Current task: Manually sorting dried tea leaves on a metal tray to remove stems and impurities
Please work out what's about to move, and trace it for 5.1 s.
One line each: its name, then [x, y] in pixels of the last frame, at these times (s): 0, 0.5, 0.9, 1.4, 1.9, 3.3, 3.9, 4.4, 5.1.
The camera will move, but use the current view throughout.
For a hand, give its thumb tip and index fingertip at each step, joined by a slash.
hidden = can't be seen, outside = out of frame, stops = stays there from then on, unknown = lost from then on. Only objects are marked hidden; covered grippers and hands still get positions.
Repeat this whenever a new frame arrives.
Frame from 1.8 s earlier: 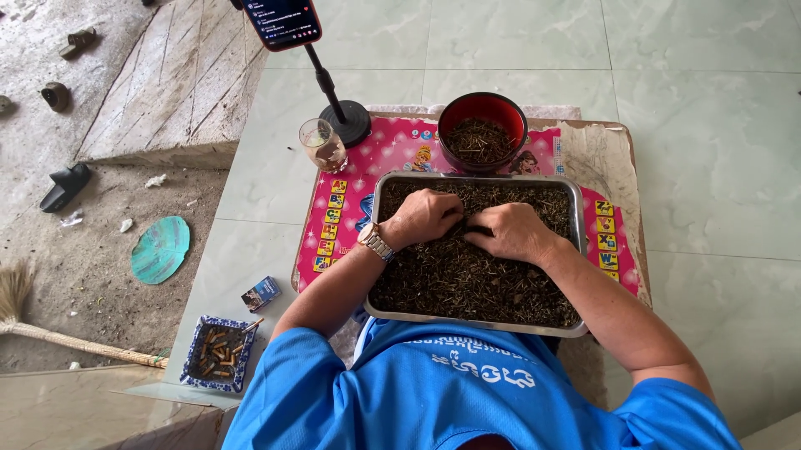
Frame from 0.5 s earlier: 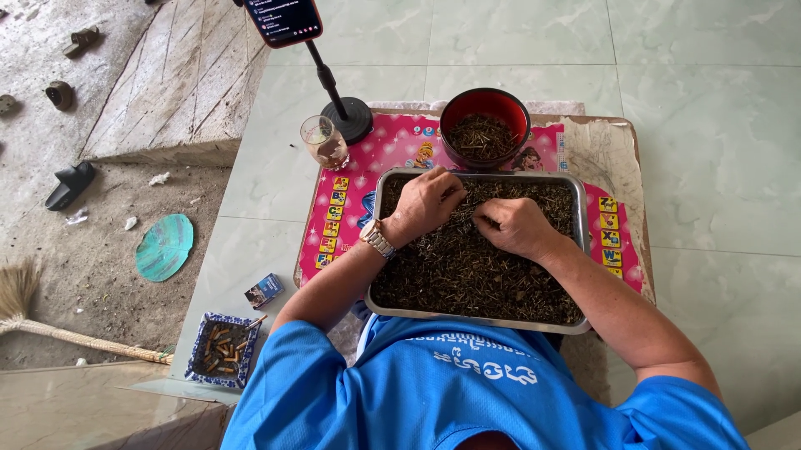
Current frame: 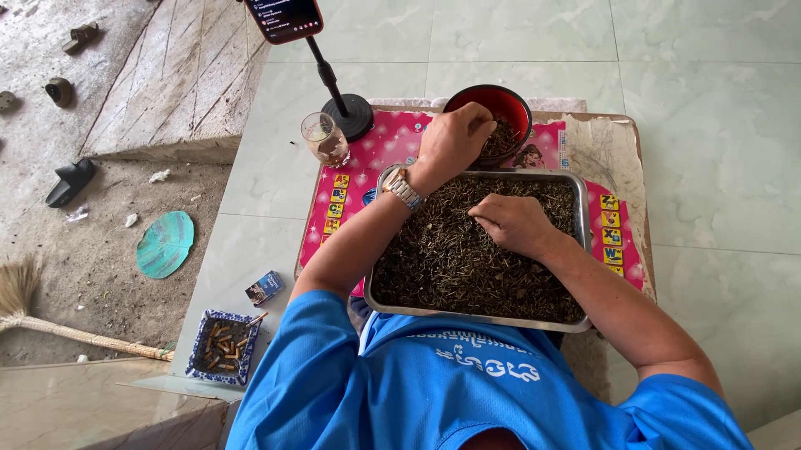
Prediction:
left hand: [492, 133]/[488, 124] [467, 194]/[466, 189] [468, 227]/[467, 217] [466, 219]/[468, 213] [472, 190]/[471, 187] [459, 266]/[466, 213] [483, 201]/[483, 179] [468, 213]/[473, 205] [474, 205]/[474, 200]
right hand: [475, 215]/[474, 215] [492, 138]/[490, 135] [476, 218]/[481, 208] [475, 218]/[480, 220] [482, 218]/[483, 218] [485, 268]/[475, 210] [475, 219]/[482, 204] [476, 212]/[476, 210] [477, 202]/[478, 201]

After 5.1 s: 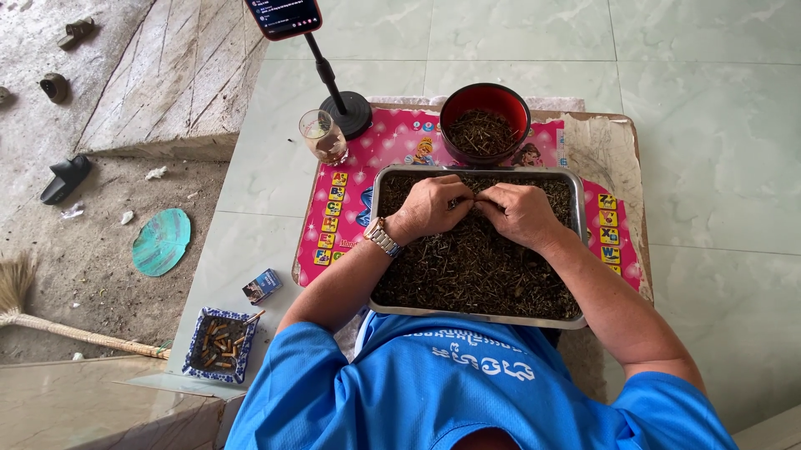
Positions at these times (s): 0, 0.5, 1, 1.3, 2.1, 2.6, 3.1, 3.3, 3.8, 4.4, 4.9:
pinch of dried tea stems: [461, 201] [466, 201] hidden hidden hidden hidden hidden hidden hidden [438, 176] [478, 139]
left hand: [472, 204]/[472, 199] [471, 201]/[473, 198] [337, 449]/[355, 441] outside/[370, 446] [373, 447]/outside [452, 393]/[449, 412] [434, 379]/[434, 398] [455, 384]/[453, 398] [442, 334]/[440, 342] [428, 151]/[442, 149] [482, 147]/[482, 130]
right hand: [475, 201]/[476, 200] [476, 203]/[478, 203] [472, 221]/[472, 217] [470, 221]/[472, 215] [469, 221]/[472, 221] [470, 222]/[473, 220] [469, 227]/[472, 218] [469, 226]/[472, 222] [469, 224]/[472, 220] [472, 220]/[471, 210] [474, 220]/[473, 216]

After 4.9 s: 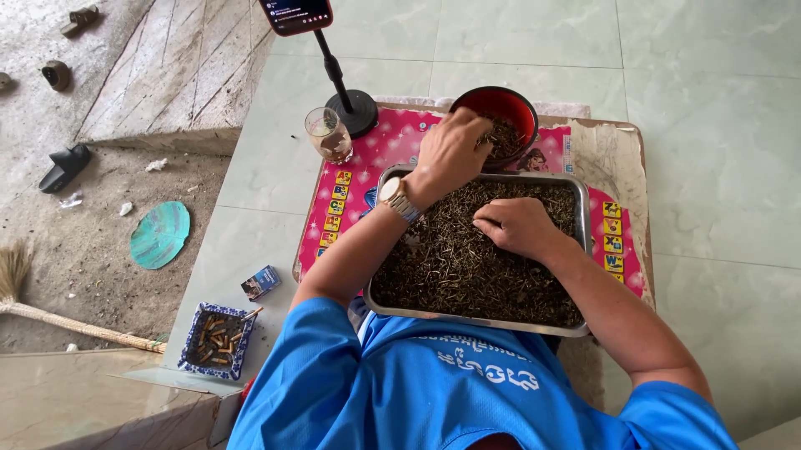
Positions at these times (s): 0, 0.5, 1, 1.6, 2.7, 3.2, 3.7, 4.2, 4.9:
left hand: [487, 149]/[488, 131] [459, 214]/[459, 207] [455, 222]/[452, 214] [447, 227]/[442, 227] [471, 162]/[480, 151] [459, 212]/[461, 199] [465, 208]/[469, 202] [462, 206]/[465, 198] [465, 212]/[462, 206]
right hand: [476, 222]/[476, 218] [476, 218]/[480, 212] [473, 211]/[473, 210] [473, 204]/[473, 186] [508, 150]/[506, 149] [498, 218]/[499, 200] [481, 214]/[483, 210] stops

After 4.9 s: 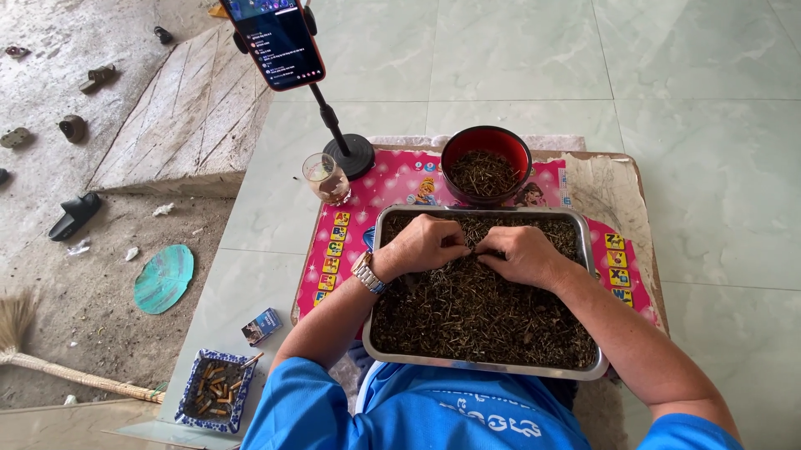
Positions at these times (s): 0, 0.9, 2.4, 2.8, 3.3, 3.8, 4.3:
left hand: [464, 252]/[461, 246] [451, 232]/[450, 223] [464, 229]/[454, 234] [478, 214]/[480, 195] [464, 260]/[465, 246] [470, 274]/[473, 259] [471, 257]/[468, 254]
right hand: [477, 257]/[477, 252] [495, 198]/[489, 197] [475, 282]/[479, 274] [481, 283]/[486, 283] [482, 251]/[481, 257] [477, 268]/[474, 267] [475, 256]/[472, 249]

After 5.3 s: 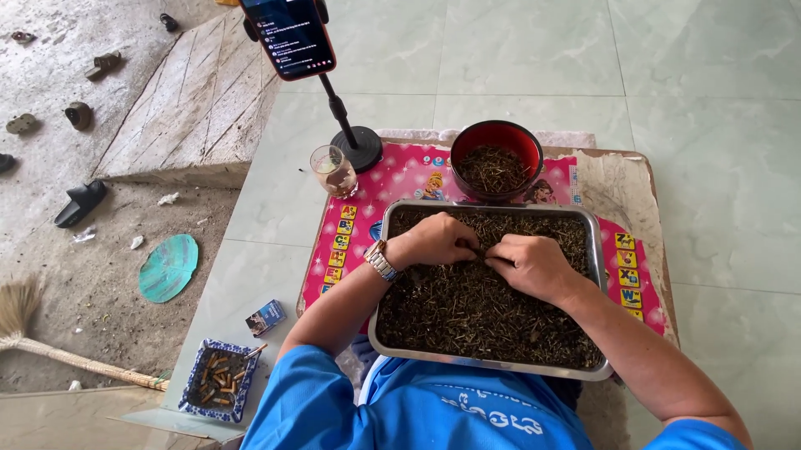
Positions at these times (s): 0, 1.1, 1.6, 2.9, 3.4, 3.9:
left hand: [476, 255]/[480, 246] [474, 255]/[471, 249] [473, 252]/[470, 246] [490, 196]/[487, 195] [469, 256]/[473, 246] [465, 243]/[469, 242]

